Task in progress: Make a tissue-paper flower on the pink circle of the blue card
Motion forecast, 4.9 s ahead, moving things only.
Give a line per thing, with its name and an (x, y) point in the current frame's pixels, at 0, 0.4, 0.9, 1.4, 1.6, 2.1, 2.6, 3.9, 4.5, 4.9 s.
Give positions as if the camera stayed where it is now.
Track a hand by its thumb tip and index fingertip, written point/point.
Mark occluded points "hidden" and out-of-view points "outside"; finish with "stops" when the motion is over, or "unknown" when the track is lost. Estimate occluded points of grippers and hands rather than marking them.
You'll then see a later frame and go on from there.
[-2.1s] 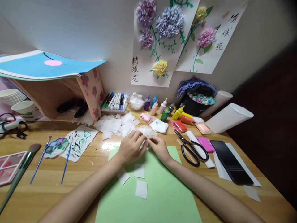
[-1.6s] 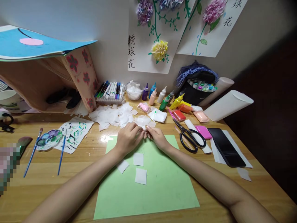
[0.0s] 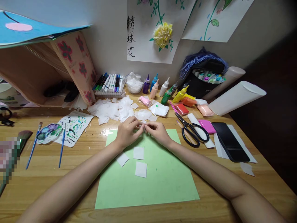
white tissue square: (144, 125) (143, 125) (143, 125) (142, 123) (142, 124) (142, 124) (142, 125) (133, 107) (122, 81) hidden
white tissue square: (138, 153) (138, 153) (138, 153) (138, 153) (138, 153) (138, 153) (138, 153) (138, 153) (137, 155) (141, 139)
left hand: (143, 126)/(143, 126) (142, 124)/(142, 125) (142, 122)/(140, 125) (140, 120)/(139, 122) (139, 120)/(138, 121) (138, 119)/(138, 121) (141, 123)/(141, 124) (137, 105)/(139, 104) (125, 91)/(128, 85) (125, 118)/(130, 117)
right hand: (144, 126)/(142, 129) (144, 124)/(144, 129) (145, 123)/(144, 128) (146, 122)/(147, 127) (146, 122)/(147, 126) (146, 122)/(147, 127) (143, 125)/(144, 128) (150, 120)/(148, 117) (143, 168)/(136, 153) (142, 140)/(142, 140)

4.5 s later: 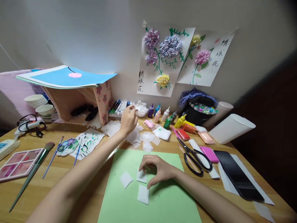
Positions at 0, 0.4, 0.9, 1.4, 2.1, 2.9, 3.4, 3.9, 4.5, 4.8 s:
white tissue square: (142, 176) (145, 161) (145, 157) (148, 149) (148, 146) (148, 148) stops
left hand: (135, 116)/(138, 111) (133, 138)/(137, 138) (137, 142)/(139, 144) (146, 146)/(147, 154) (146, 146)/(146, 145) (147, 148)/(147, 149) stops
right hand: (147, 189)/(141, 173) (146, 161)/(146, 161) (148, 158)/(147, 158) (150, 150)/(151, 146) (149, 147)/(147, 149) (148, 149)/(146, 151) (149, 149)/(147, 151) (148, 149)/(148, 151) (149, 149)/(150, 153) (149, 148)/(150, 149)

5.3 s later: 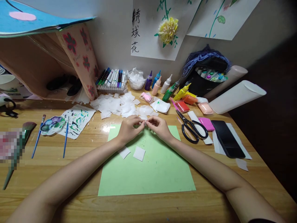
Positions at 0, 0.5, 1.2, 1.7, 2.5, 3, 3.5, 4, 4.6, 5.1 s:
left hand: (145, 123)/(147, 123) (144, 123)/(145, 124) (141, 120)/(140, 122) (135, 114)/(134, 116) (143, 122)/(147, 119) (143, 122)/(143, 123) (145, 122)/(143, 124) (145, 123)/(145, 123) (141, 120)/(140, 122) (130, 112)/(130, 109)

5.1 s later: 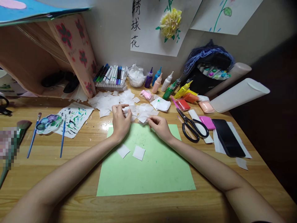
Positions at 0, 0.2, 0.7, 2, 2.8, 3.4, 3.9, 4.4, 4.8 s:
white tissue square: (144, 120) (145, 121) (144, 121) (144, 120) (125, 108) hidden hidden hidden hidden
left hand: (130, 110)/(129, 107) (142, 118)/(142, 116) (143, 120)/(144, 121) (140, 117)/(140, 119) (126, 109)/(127, 105) (125, 112)/(127, 108) (126, 111)/(129, 108) (122, 109)/(124, 107) (124, 111)/(127, 108)
right hand: (147, 119)/(147, 124) (147, 119)/(147, 125) (145, 121)/(145, 125) (145, 121)/(146, 125) (158, 116)/(158, 115) unknown

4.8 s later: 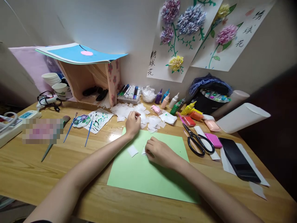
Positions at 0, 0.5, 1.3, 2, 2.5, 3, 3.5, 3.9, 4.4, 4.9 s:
white tissue square: (144, 151) (151, 125) (148, 128) (150, 129) stops
left hand: (138, 117)/(140, 116) (149, 124)/(148, 122) (148, 124)/(149, 122) (149, 126)/(151, 125) (148, 131)/(152, 127) (152, 131)/(151, 128) (151, 128)/(149, 126) (151, 126)/(150, 128) stops
right hand: (149, 151)/(147, 153) (154, 123)/(153, 125) (149, 133)/(150, 131) (150, 135)/(150, 133) (153, 130)/(153, 133) (154, 126)/(154, 132) (154, 127)/(153, 134) stops

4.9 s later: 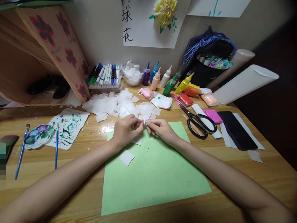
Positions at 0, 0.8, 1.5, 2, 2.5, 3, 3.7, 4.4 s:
left hand: (143, 123)/(143, 123) (145, 126)/(145, 124) (139, 118)/(138, 123) (126, 108)/(127, 111) (144, 123)/(144, 124) (144, 122)/(144, 124) (146, 125)/(144, 125) (135, 114)/(135, 117)
right hand: (146, 122)/(149, 132) (146, 124)/(143, 126) (146, 125)/(145, 128) (145, 126)/(144, 129) (146, 123)/(143, 125) stops

